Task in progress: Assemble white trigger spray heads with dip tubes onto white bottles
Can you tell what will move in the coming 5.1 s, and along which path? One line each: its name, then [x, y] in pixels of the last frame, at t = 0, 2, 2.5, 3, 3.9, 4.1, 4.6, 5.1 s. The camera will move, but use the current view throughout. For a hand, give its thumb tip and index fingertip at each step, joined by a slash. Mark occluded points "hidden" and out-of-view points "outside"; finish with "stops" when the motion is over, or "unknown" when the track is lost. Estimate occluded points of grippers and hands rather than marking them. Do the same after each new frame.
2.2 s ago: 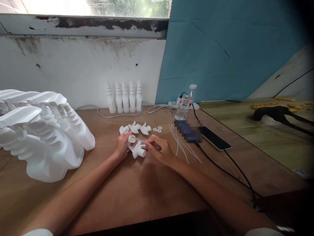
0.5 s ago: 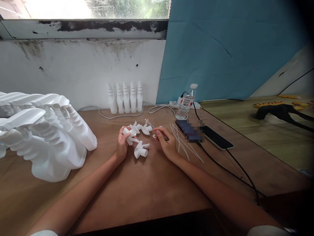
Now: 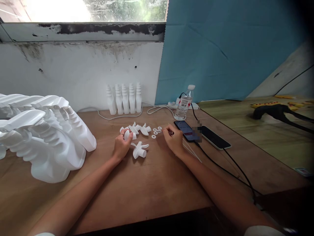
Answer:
thin metal pick tool: [170, 132] [162, 133] [153, 149] hidden hidden hidden hidden [156, 157]
white trigger spray head: [24, 121] hidden [148, 155] [165, 145] [181, 121] [182, 121] [177, 124] [143, 157]
white plastic bottle: [48, 160] hidden hidden hidden [104, 98] stops
thin white dip tube: hidden hidden hidden hidden [162, 104] [164, 103] [175, 95] [145, 121]
right hand: [165, 129]/[164, 134] [164, 125]/[152, 133] [143, 160]/[140, 149] [166, 142]/[167, 147] [178, 122]/[184, 118] [178, 121]/[184, 118] [173, 124]/[181, 123] [148, 158]/[155, 156]

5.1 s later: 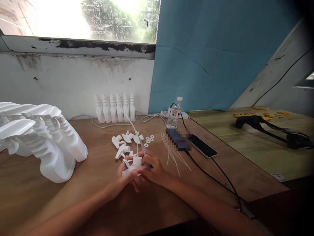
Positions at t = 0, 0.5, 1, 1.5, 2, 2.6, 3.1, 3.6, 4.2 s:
thin metal pick tool: [146, 167] [153, 150] [155, 148] [156, 145] [154, 164] [151, 162] [149, 159] [146, 155] [146, 164]
white trigger spray head: [133, 167] [138, 172] [137, 167] [129, 167] [130, 170] [133, 171] [132, 173] [129, 166] [128, 165]
thin white dip tube: [134, 131] [145, 131] [164, 129] [143, 141] stops
left hand: [136, 171]/[137, 159] [144, 176]/[146, 176] [142, 174]/[142, 164] [138, 170]/[138, 161] [135, 172]/[139, 164] [137, 175]/[138, 173] [140, 177]/[139, 175] [138, 168]/[138, 166] [138, 166]/[138, 165]
right hand: [138, 167]/[146, 165] [147, 146]/[152, 154] [164, 136]/[172, 141] [170, 138]/[153, 145] [151, 157]/[154, 166] [147, 151]/[152, 166] [149, 145]/[152, 155] [151, 143]/[151, 152] [145, 164]/[137, 162]

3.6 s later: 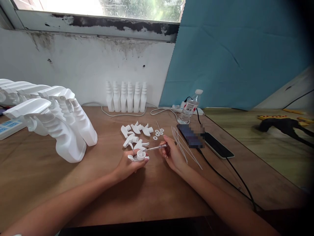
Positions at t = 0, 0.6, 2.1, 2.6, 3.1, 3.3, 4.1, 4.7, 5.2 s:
thin metal pick tool: [157, 147] [158, 156] [167, 150] [172, 151] [176, 149] [176, 149] [181, 152] [184, 157] hidden
white trigger spray head: [139, 156] [139, 156] [119, 136] stops
white trigger spray head: [29, 108] [29, 108] [29, 108] [31, 108] [137, 146] [154, 158] [170, 155] [181, 152] [197, 141]
white plastic bottle: [68, 140] [68, 140] [68, 140] [67, 140] [94, 147] [104, 149] [110, 143] [120, 142] [99, 182]
left hand: [148, 159]/[147, 158] [149, 158]/[147, 156] [124, 141]/[121, 128] [81, 142]/[54, 135] [102, 154]/[104, 142] [110, 155]/[119, 146] [117, 149]/[130, 141] [124, 149]/[138, 141] [110, 170]/[119, 157]
right hand: [164, 136]/[162, 146] [156, 156]/[149, 153] [160, 144]/[158, 151] [166, 144]/[160, 150] [170, 140]/[160, 146] [169, 142]/[159, 149] [173, 151]/[168, 155] [161, 159]/[160, 151] [179, 146]/[177, 149]

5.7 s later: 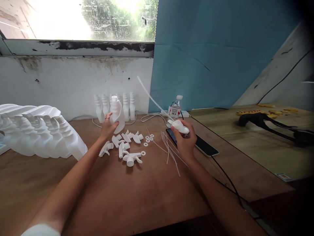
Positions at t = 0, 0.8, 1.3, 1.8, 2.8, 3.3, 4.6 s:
thin metal pick tool: hidden hidden hidden [149, 146] hidden hidden [149, 156]
white trigger spray head: [179, 127] [176, 128] [172, 130] [132, 147] [135, 200] [127, 167] [125, 170]
white plastic bottle: [116, 115] [93, 108] stops
thin white dip tube: [150, 97] [150, 100] [152, 98] [127, 101] [152, 124] [161, 131] hidden
left hand: [118, 122]/[113, 113] [97, 111]/[90, 107] [99, 112]/[95, 109] [131, 163]/[128, 147] [143, 194]/[145, 192] [135, 173]/[131, 168] [137, 172]/[138, 168]
right hand: [173, 127]/[178, 121] [170, 129]/[174, 123] [167, 131]/[171, 126] [136, 146]/[139, 142] unknown

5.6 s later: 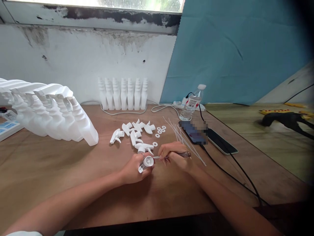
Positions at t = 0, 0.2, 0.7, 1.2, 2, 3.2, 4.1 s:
thin metal pick tool: [172, 155] [172, 155] [168, 155] [166, 152] [162, 154] [172, 136] [172, 138]
white trigger spray head: [147, 163] [146, 165] [148, 170] [146, 166] [146, 165] [137, 157] [126, 151]
left hand: [152, 167]/[152, 166] [152, 169]/[152, 169] [151, 177]/[153, 175] [155, 173]/[154, 171] [156, 172]/[154, 170] [145, 162]/[144, 149] [93, 121]/[64, 116]
right hand: [165, 153]/[165, 164] [167, 153]/[165, 162] [166, 152]/[166, 158] [165, 147]/[166, 153] [160, 148]/[160, 153] [175, 133]/[170, 136] [172, 136]/[168, 139]

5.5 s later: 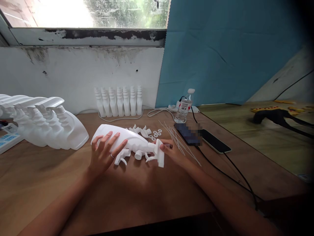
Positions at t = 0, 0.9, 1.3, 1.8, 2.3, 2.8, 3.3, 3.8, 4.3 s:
thin metal pick tool: [167, 145] [160, 136] [173, 133] [189, 130] [187, 130] [181, 135] [166, 163] [160, 156] [187, 132]
white trigger spray head: [158, 152] [159, 145] [175, 131] [187, 122] [183, 123] [174, 128] [145, 159] [151, 194] [152, 188]
white plastic bottle: [120, 140] [123, 140] [115, 143] [133, 106] [143, 104] [145, 104] stops
thin white dip tube: hidden hidden [157, 132] [163, 97] [160, 99] [158, 96] [127, 127] [157, 149] [178, 139]
left hand: [116, 147]/[126, 141] [119, 148]/[124, 137] [115, 142]/[119, 132] [133, 111]/[127, 106] [148, 111]/[142, 107] [150, 118]/[148, 116] [141, 152]/[149, 160] [156, 168]/[154, 188] [155, 175]/[152, 186]
right hand: [160, 144]/[153, 149] [159, 146]/[152, 141] [174, 134]/[168, 130] [180, 124]/[183, 118] [177, 126]/[179, 120] [169, 131]/[171, 127] [155, 161]/[150, 150] [152, 154]/[151, 158] [179, 124]/[182, 133]

